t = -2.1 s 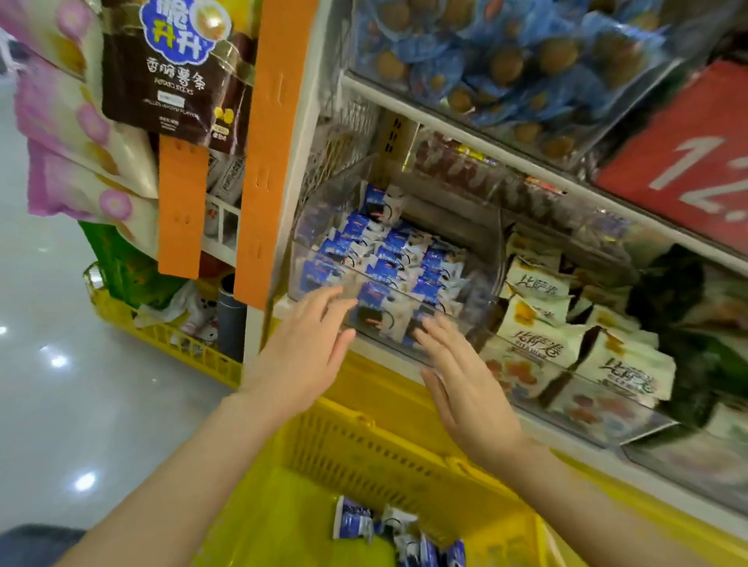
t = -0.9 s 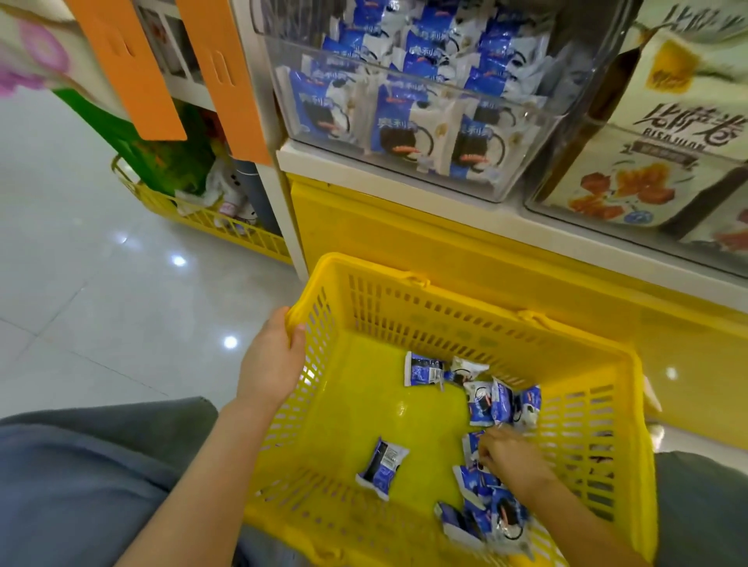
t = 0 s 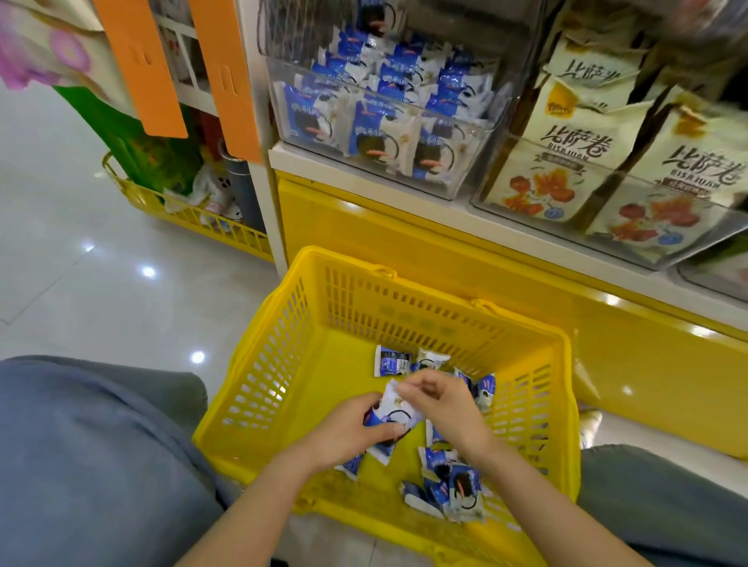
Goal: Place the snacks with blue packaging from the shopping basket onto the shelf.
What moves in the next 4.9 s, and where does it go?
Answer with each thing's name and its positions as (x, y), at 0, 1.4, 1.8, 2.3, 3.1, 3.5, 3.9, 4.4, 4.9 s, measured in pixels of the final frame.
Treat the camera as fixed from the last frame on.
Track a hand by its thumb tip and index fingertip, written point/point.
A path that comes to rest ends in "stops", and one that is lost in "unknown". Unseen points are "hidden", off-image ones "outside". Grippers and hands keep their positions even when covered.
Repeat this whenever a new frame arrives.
blue and white Oreo packet: (394, 413) (385, 316) (339, 221) (300, 117) (296, 88) (306, 95) (352, 110) (377, 69) (441, 8)
blue and white Oreo packet: hidden (430, 349) (429, 210) (446, 16) (433, 25) outside outside outside hidden
left hand: (404, 425)/(404, 409) (414, 321)/(404, 304) (343, 206)/(333, 194) (299, 108)/(292, 82) (293, 75)/(281, 43) (300, 75)/(283, 49) (320, 68)/(332, 68) (358, 56)/(354, 16) (337, 42)/(346, 46)
right hand: (395, 382)/(394, 391) (408, 361)/(421, 326) (415, 206)/(416, 187) (427, 6)/(459, 1) (423, 4)/outside (338, 5)/(333, 10) (345, 113)/(349, 74) (362, 64)/(374, 41) outside

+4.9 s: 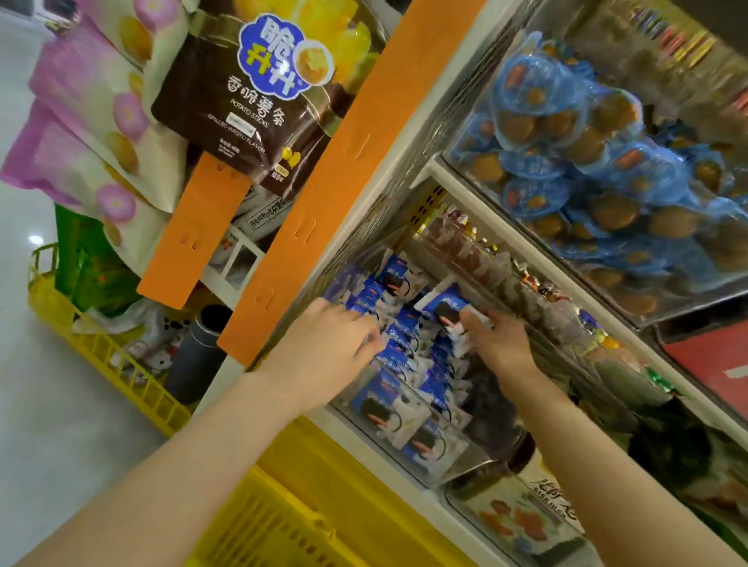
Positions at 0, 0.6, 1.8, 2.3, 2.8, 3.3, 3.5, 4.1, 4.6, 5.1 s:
blue and white Oreo packet: (451, 312) (430, 309) (427, 302) stops
left hand: (392, 337)/(389, 330) (387, 352)/(370, 363) (224, 533)/(230, 494) (191, 533)/(179, 544) (189, 536)/(192, 516) outside outside outside outside outside/(324, 550)
right hand: (461, 304)/(471, 302) (436, 302)/(442, 300) outside outside outside outside outside outside outside outside

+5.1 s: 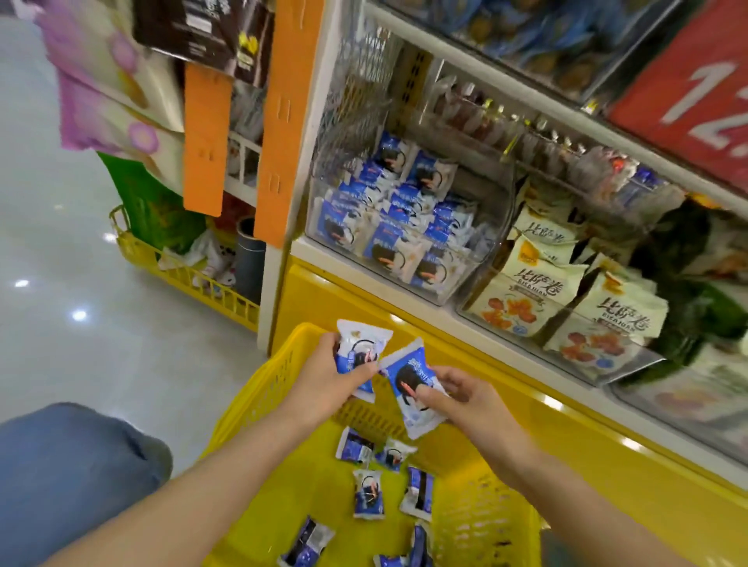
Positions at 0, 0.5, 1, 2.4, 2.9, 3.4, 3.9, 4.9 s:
blue and white Oreo packet: (359, 358) (340, 243) (332, 221) (396, 223) (488, 177) (473, 186) stops
blue and white Oreo packet: (414, 387) (445, 174) (416, 177) (424, 180) stops
left hand: (375, 363)/(358, 342) (345, 236)/(329, 218) (331, 212)/(318, 193) (396, 213)/(388, 178) (380, 197)/(379, 209) (377, 198)/(375, 213) (375, 199)/(376, 215) (295, 359)/(292, 339)
right hand: (413, 389)/(411, 375) (449, 169)/(462, 157) (417, 175)/(428, 161) (381, 237)/(383, 204) (479, 170)/(487, 151) (469, 185)/(476, 168) (459, 181)/(469, 165) (406, 414)/(406, 402)

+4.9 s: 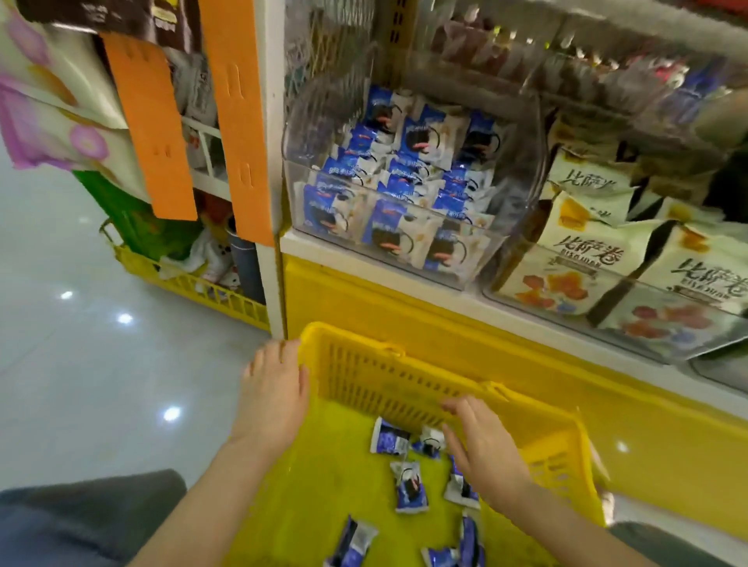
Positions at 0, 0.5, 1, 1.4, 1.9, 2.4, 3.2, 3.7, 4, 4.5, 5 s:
blue and white Oreo packet: (409, 486) (407, 484) (382, 461) (362, 457) (366, 472) (366, 491) (343, 302) (266, 201) (265, 186) (297, 190) (350, 159)
blue and white Oreo packet: hidden hidden hidden outside outside (465, 561) (435, 257) (375, 98) (373, 106) (380, 109) (380, 109)
left hand: (304, 369)/(299, 347) (282, 377)/(277, 390) (345, 422)/(338, 409) (375, 445)/(373, 431) (379, 459)/(376, 454) (380, 479)/(373, 473) (354, 299)/(343, 280) (286, 201)/(281, 187) (279, 182)/(271, 168) (302, 198)/(295, 164) (341, 149)/(341, 126)
right hand: (437, 417)/(436, 401) (398, 491)/(422, 466) (366, 471)/(389, 443) (431, 516)/(440, 492) outside (460, 555)/(460, 541) (434, 253)/(433, 237) (376, 105)/(395, 91) (375, 110)/(382, 88) (329, 131)/(329, 104) (355, 170)/(357, 163)

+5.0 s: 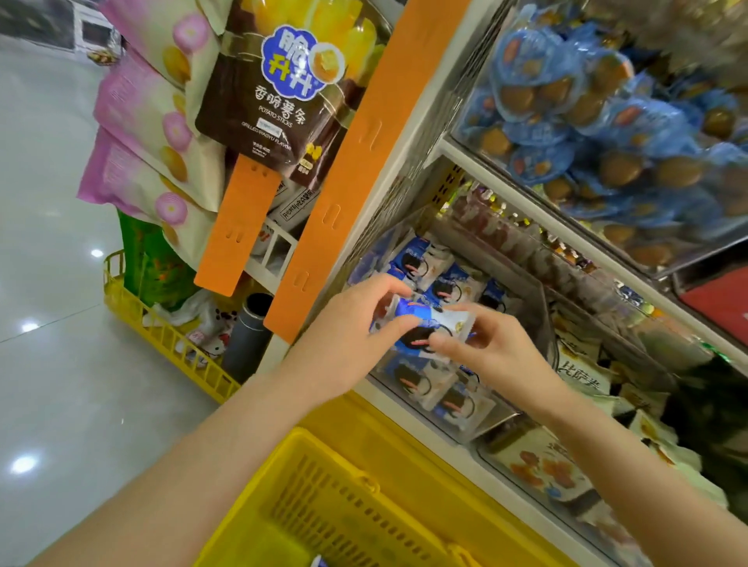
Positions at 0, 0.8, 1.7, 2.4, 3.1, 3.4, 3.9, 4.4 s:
blue and white Oreo packet: (429, 329) (411, 260) stops
left hand: (416, 311)/(417, 290) (397, 312)/(398, 316) (277, 473)/(268, 454) (252, 483)/(247, 472) outside outside outside outside
right hand: (428, 335)/(423, 323) (405, 262)/(427, 258) outside/(405, 542) outside outside outside outside outside

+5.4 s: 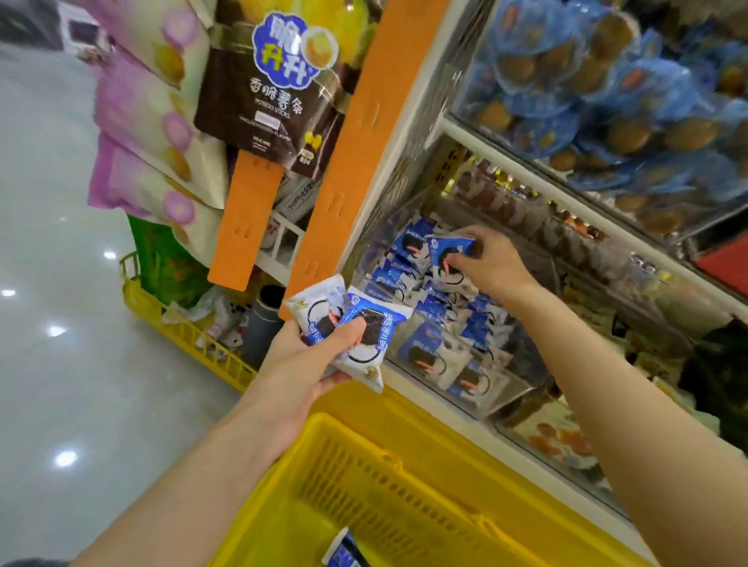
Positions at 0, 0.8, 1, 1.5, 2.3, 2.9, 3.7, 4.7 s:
blue and white Oreo packet: (319, 311) (310, 292) (321, 305) (350, 310) (397, 318) (394, 278) (377, 256) hidden
blue and white Oreo packet: (369, 336) (358, 303) (378, 292) (403, 264) (411, 262) (411, 262) (411, 262) hidden
blue and white Oreo packet: (451, 262) (418, 249) (418, 249) (418, 249) (418, 249) (418, 249) (418, 249) hidden
blue and white Oreo packet: (345, 551) hidden hidden hidden hidden hidden (350, 558) outside
left hand: (361, 334)/(350, 303) (349, 301)/(325, 275) (338, 290)/(324, 279) (350, 298)/(343, 283) (399, 323)/(398, 306) (400, 315)/(410, 296) (363, 532)/(359, 509) outside
right hand: (446, 250)/(453, 229) (350, 284)/(355, 298) (376, 281)/(376, 287) (397, 256)/(409, 243) (414, 318)/(419, 299) (401, 270)/(408, 261) outside outside

